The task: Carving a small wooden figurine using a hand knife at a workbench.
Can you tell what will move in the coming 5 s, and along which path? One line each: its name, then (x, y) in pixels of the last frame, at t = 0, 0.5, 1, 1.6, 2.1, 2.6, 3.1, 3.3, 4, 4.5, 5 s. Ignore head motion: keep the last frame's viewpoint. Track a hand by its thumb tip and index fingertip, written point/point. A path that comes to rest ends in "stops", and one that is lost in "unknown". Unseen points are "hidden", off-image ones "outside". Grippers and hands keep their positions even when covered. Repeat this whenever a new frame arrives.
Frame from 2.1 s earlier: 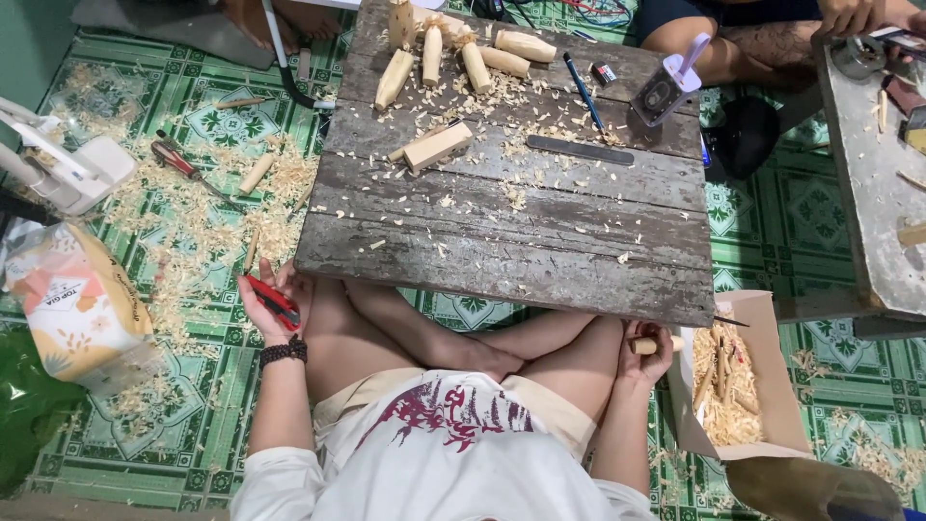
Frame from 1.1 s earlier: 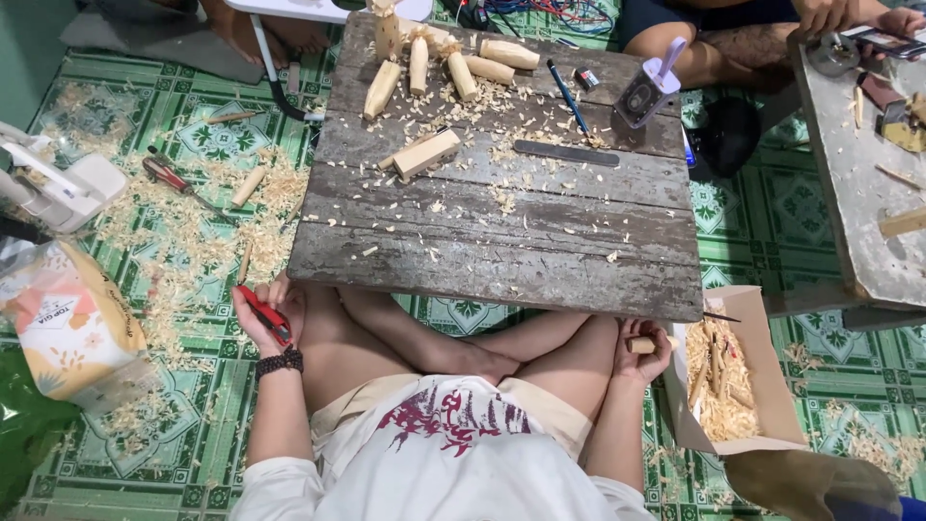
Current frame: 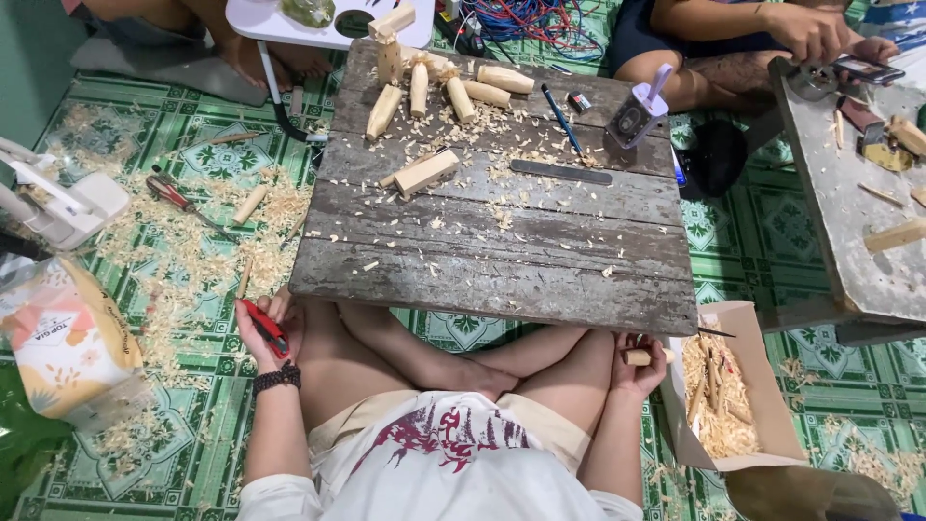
red utility knife: (265, 324) (265, 324) (265, 324) (244, 285) (489, 151) (489, 171) (490, 172) (488, 166) (487, 175) stops
small tapered wooden carving piece: (641, 357) (639, 356) (639, 355) (709, 354) (533, 149) (518, 165) (525, 159) (524, 158) (522, 171) stops
left hand: (235, 298)/(260, 305) (235, 297)/(260, 302) (234, 298)/(259, 301) (216, 263)/(265, 278) (507, 150)/(491, 163) (490, 184)/(487, 168) (488, 185)/(477, 172) (481, 178)/(479, 160) (478, 185)/(472, 174) stops
right hand: (658, 340)/(659, 348) (655, 338)/(656, 344) (654, 337)/(655, 340) (704, 327)/(710, 336) (513, 152)/(518, 149) (491, 182)/(502, 147) (487, 176)/(510, 144) (492, 177)/(511, 143) (488, 173)/(515, 167) stops

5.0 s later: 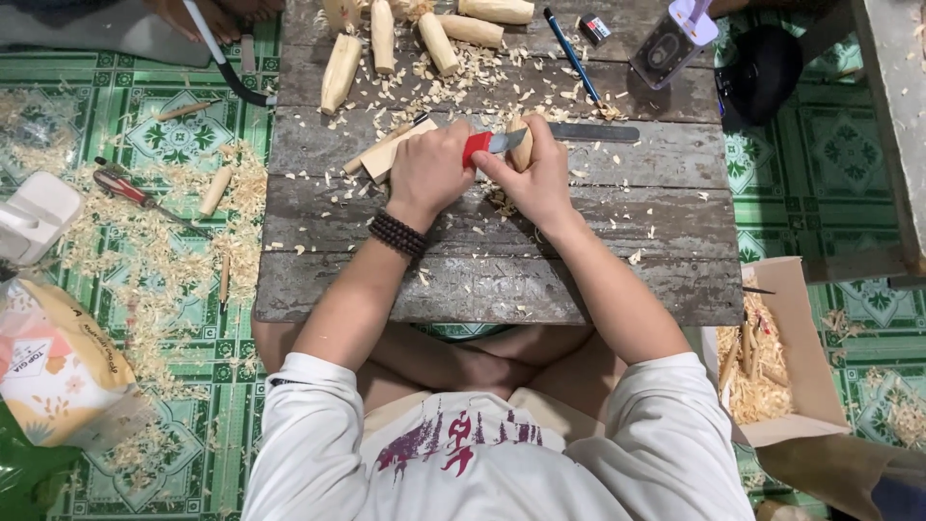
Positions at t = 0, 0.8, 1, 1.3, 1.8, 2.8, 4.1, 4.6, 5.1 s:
right hand: (474, 154)/(511, 142) (474, 162)/(511, 139) (472, 164)/(507, 138) (477, 160)/(510, 134) (474, 158)/(507, 131) (472, 164)/(503, 135) (470, 150)/(496, 167) (493, 151)/(499, 135) (478, 160)/(510, 154)

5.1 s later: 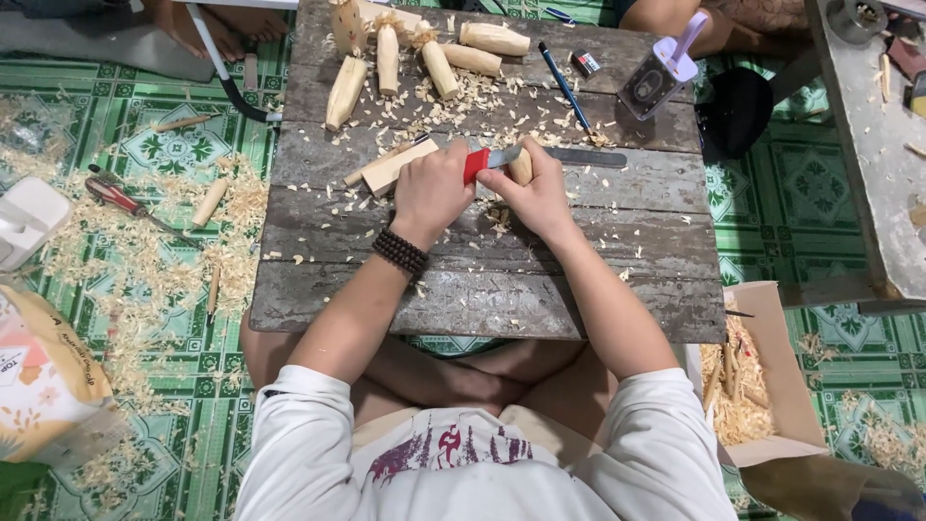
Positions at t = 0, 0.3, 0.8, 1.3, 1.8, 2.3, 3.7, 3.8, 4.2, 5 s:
right hand: (476, 175)/(506, 171) (469, 169)/(496, 182) (471, 186)/(504, 154) (470, 167)/(492, 172) (496, 155)/(504, 127) (495, 168)/(507, 140) (472, 165)/(493, 158) (475, 169)/(501, 167) (469, 177)/(504, 146) (465, 182)/(504, 150)

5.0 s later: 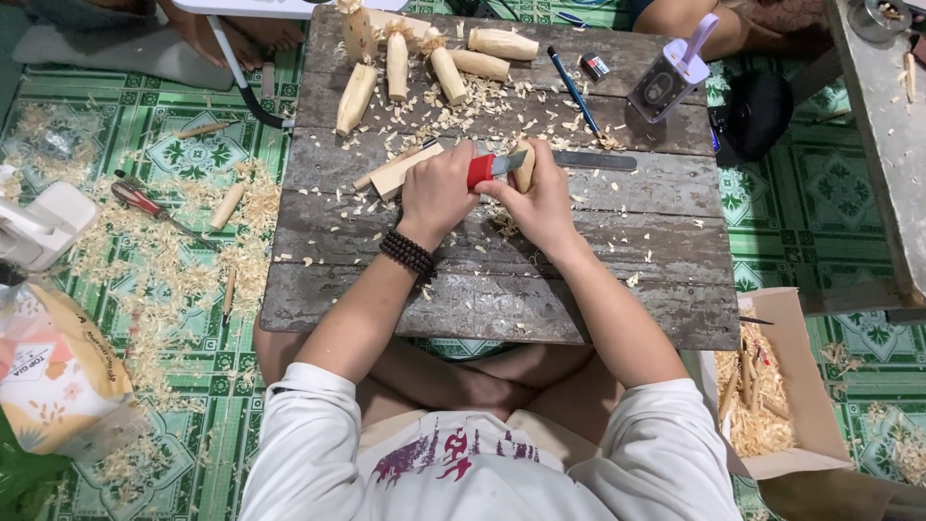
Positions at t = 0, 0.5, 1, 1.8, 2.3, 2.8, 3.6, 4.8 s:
red utility knife: (479, 171) (474, 158) (414, 149) (378, 148) (491, 192) (479, 177) (472, 178) (457, 146)
small tapered wooden carving piece: (522, 165) (516, 167) (543, 162) (549, 169) (542, 170) (537, 160) (518, 171) (535, 154)
left hand: (471, 180)/(467, 163) (469, 175)/(461, 164) (428, 119)/(423, 147) (374, 108)/(376, 132) (516, 187)/(501, 200) (501, 182)/(484, 184) (468, 189)/(462, 176) (452, 163)/(440, 158)
right hand: (474, 186)/(513, 154) (482, 170)/(508, 155) (562, 133)/(519, 120) (568, 131)/(532, 136) (564, 146)/(518, 140) (549, 140)/(523, 127) (481, 179)/(508, 148) (503, 152)/(525, 136)

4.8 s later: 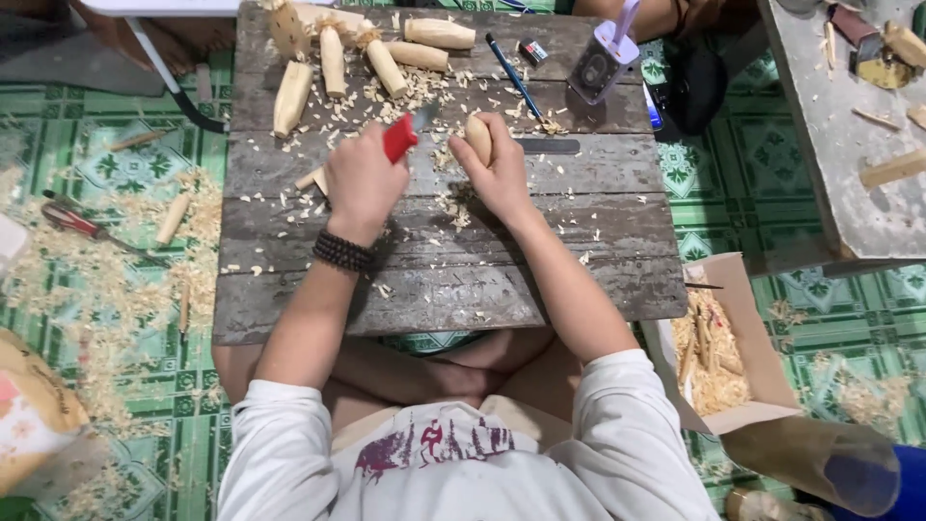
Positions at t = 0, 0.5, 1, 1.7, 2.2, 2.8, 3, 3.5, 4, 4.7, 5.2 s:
red utility knife: (399, 139) (417, 154) (425, 167) (428, 164) (431, 164) (432, 159) (431, 155) (393, 138) (421, 159) (505, 194) (631, 243)
small tapered wooden carving piece: (477, 140) (481, 142) (465, 156) (467, 155) (467, 160) (468, 157) (465, 155) (469, 146) (479, 147) (484, 139) (490, 137)
left hand: (396, 157)/(383, 152) (411, 174)/(396, 161) (417, 177)/(404, 168) (420, 180)/(402, 171) (422, 183)/(401, 169) (424, 180)/(402, 166) (422, 175)/(403, 165) (404, 152)/(399, 161) (429, 175)/(421, 183) (496, 215)/(472, 198) (586, 228)/(596, 213)
right hand: (445, 141)/(465, 124) (461, 147)/(464, 121) (428, 175)/(444, 142) (432, 163)/(453, 145) (438, 159)/(454, 146) (441, 151)/(455, 154) (437, 145)/(452, 159) (448, 147)/(452, 132) (455, 145)/(464, 132) (459, 136)/(477, 118) (503, 103)/(514, 95)

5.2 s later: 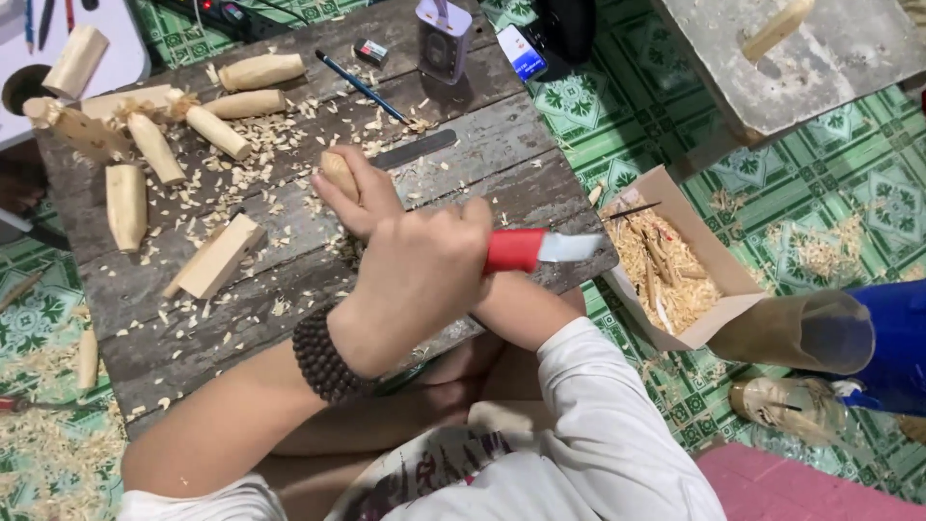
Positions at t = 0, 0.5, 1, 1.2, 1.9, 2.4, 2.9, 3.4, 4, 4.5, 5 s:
red utility knife: (509, 250) (391, 153) (249, 37) (396, 195) (316, 217) (316, 219) (313, 215) (312, 214) (312, 218) (303, 212) (306, 221)
small tapered wooden carving piece: (339, 175) (349, 158) (353, 146) (366, 132) (330, 193) (330, 195) (329, 198) (335, 194) (327, 196) (337, 199) (322, 200)
right hand: (332, 137)/(346, 119) (330, 170)/(345, 130) (329, 157)/(342, 123) (344, 150)/(357, 122) (327, 239)/(308, 199) (309, 256)/(300, 182) (307, 236)/(311, 175) (302, 240)/(309, 177) (304, 230)/(309, 189) (307, 221)/(313, 198) (297, 229)/(297, 187)

